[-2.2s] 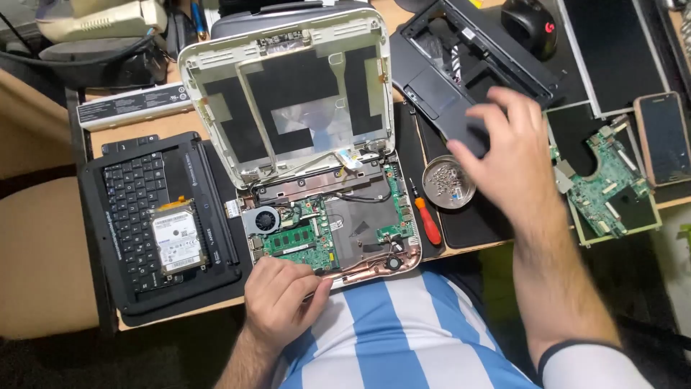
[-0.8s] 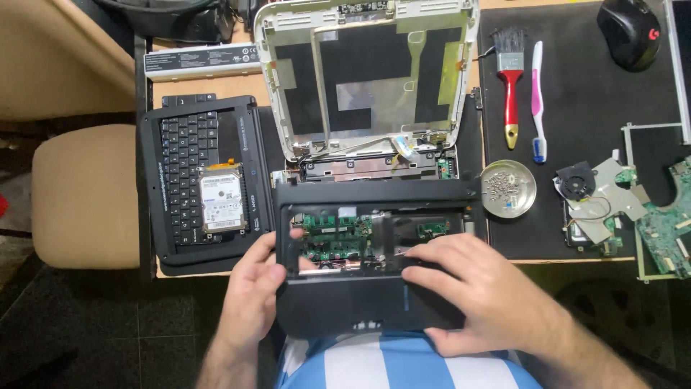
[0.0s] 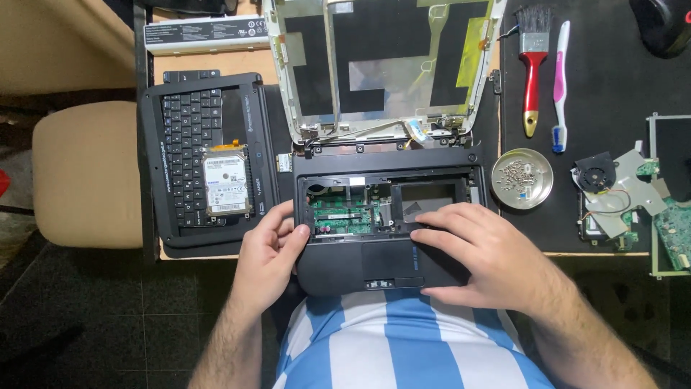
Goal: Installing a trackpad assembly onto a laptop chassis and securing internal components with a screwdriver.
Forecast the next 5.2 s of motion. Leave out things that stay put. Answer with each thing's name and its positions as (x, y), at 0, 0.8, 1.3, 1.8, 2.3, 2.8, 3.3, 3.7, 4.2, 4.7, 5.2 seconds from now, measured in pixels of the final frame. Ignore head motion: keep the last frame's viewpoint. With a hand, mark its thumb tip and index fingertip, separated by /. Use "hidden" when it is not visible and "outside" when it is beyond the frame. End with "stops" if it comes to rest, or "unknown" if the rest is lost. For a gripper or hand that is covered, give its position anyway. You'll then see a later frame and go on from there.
black palmrest with trackpad: (389, 224) (385, 213) (386, 208) stops
left hand: (305, 228)/(309, 202) (301, 215)/(290, 198) (301, 208)/(291, 187) (312, 201)/(304, 177) (376, 188)/(374, 185) (378, 182)/(373, 182) (370, 197)/(368, 187) (381, 200)/(378, 187) (342, 202)/(341, 191) (299, 197)/(297, 181) (296, 196)/(296, 179)
right hand: (422, 292)/(413, 233) (414, 273)/(403, 223) (416, 269)/(403, 219) (417, 271)/(405, 222) (416, 272)/(403, 223) (416, 271)/(404, 222) (416, 269)/(402, 222) (416, 268)/(402, 221) (413, 269)/(402, 223) stops

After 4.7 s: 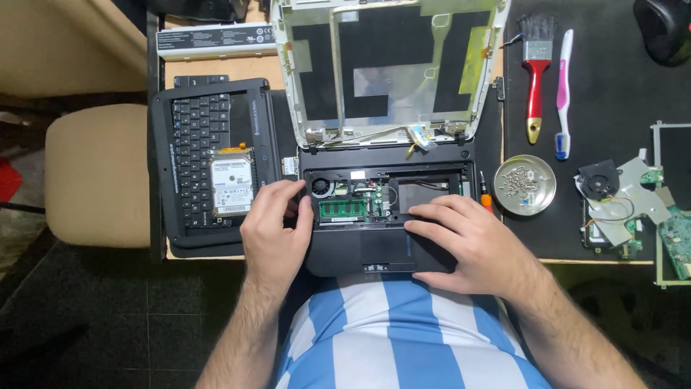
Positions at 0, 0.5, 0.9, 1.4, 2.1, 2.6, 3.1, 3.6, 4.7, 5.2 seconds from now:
black palmrest with trackpad: (388, 212) (389, 207) (388, 205) (387, 208) (388, 208) (388, 207) (390, 209) (389, 211) (386, 242) (385, 242)
open white laptop chassis: (387, 136) (387, 136) (387, 136) (387, 136) (387, 136) (387, 136) (387, 136) (387, 131) (382, 158) (383, 159)
left hand: (304, 198)/(303, 182) (302, 197)/(302, 180) (303, 188)/(302, 164) (302, 180)/(301, 157) (305, 187)/(300, 151) (300, 180)/(298, 152) (304, 178)/(296, 163) (301, 176)/(299, 152) (287, 188)/(298, 162) (284, 184)/(296, 161)
right hand: (415, 274)/(405, 227) (413, 269)/(403, 222) (413, 272)/(404, 221) (481, 213)/(482, 199) (474, 200)/(475, 165) (470, 186)/(463, 162) (477, 182)/(478, 146) (484, 185)/(494, 142) (484, 172)/(465, 154) (481, 196)/(466, 156)

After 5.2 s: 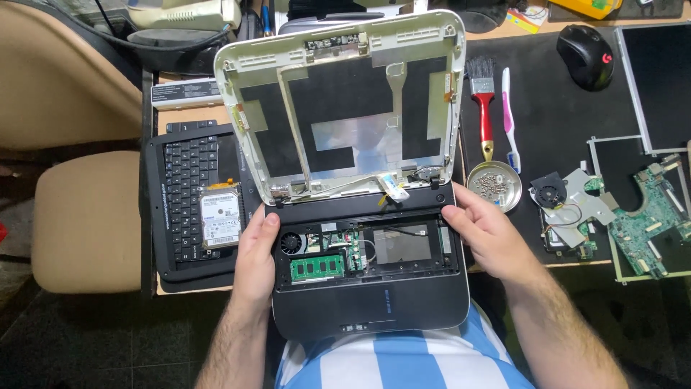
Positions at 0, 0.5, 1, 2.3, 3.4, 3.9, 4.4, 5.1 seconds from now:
black palmrest with trackpad: (365, 260) (379, 252) (368, 243) (375, 246) (371, 255) (340, 246) (363, 246) (365, 229)
open white laptop chassis: (356, 184) (369, 175) (356, 168) (362, 175) (361, 182) (324, 178) (355, 179) (361, 162)
left hand: (268, 213)/(279, 192) (292, 251)/(308, 224) (301, 270)/(289, 224) (299, 283)/(292, 238) (279, 241)/(304, 236) (254, 241)/(264, 230) (298, 240)/(294, 215) (326, 278)/(279, 195)
right hand: (445, 211)/(429, 177) (462, 195)/(446, 171) (447, 262)/(440, 209) (465, 237)/(447, 219) (454, 226)/(433, 206) (413, 263)/(419, 202) (426, 276)/(443, 212) (422, 267)/(445, 205)

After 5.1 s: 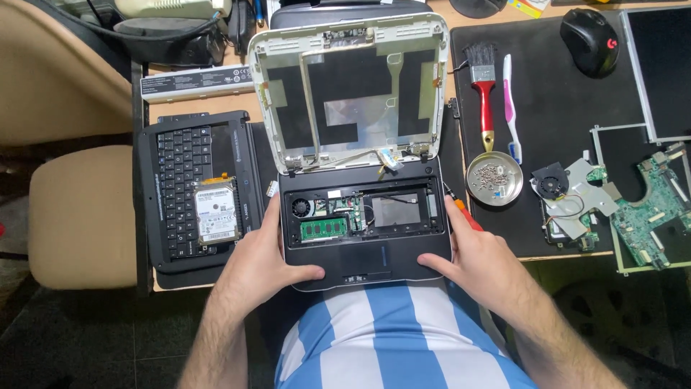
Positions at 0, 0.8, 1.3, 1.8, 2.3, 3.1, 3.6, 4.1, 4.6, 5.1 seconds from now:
small wireless card with white label: (272, 189) (272, 189) (272, 189) (272, 189) (275, 192) (323, 236) (360, 271) (368, 247) (358, 215) (347, 232)
left hand: (325, 275)/(275, 190) (351, 284)/(350, 193) (354, 278)/(344, 198) (358, 284)/(342, 224) (265, 208)/(275, 182) (268, 201)/(270, 199) (362, 270)/(353, 255) (346, 248)/(336, 238) (346, 235)/(341, 225) (349, 241)/(345, 219)
right hand: (422, 262)/(445, 199) (406, 275)/(370, 193) (406, 275)/(367, 191) (392, 277)/(376, 248) (382, 279)/(372, 247) (382, 279)/(372, 248) (374, 278)/(369, 268) (378, 255)/(377, 244) (372, 226)/(365, 204) (360, 240)/(356, 226)

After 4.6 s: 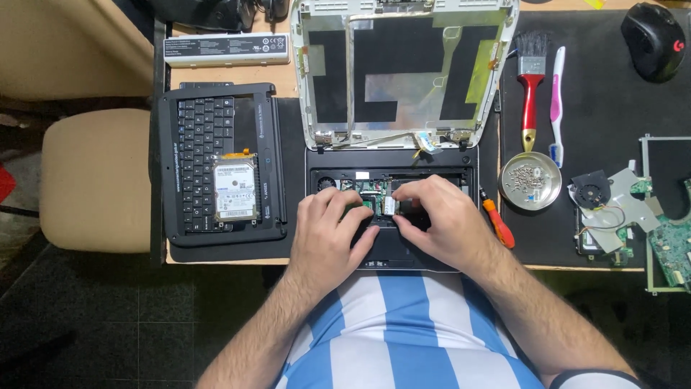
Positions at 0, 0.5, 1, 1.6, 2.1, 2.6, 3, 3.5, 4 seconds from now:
small wireless card with white label: (389, 205) (376, 222) (287, 193) (271, 189) stops
red and orange screwdriver: (496, 218) (496, 218) (496, 218) (496, 218) (496, 218) (539, 231) (431, 207) (426, 208) (439, 203)
left hand: (371, 225)/(367, 214) (373, 232)/(372, 208) (285, 205)/(281, 187) (270, 202)/(269, 178) (374, 225)/(373, 208) (387, 235)/(381, 212) (387, 237)/(382, 215) (387, 237)/(383, 213) (388, 237)/(383, 208)
right hand: (398, 218)/(395, 194) (386, 231)/(385, 217) (387, 233)/(380, 207) (412, 227)/(407, 215) (485, 238)/(502, 216) (535, 233)/(536, 225) (425, 209)/(437, 189) (421, 209)/(423, 194) (425, 209)/(439, 182)

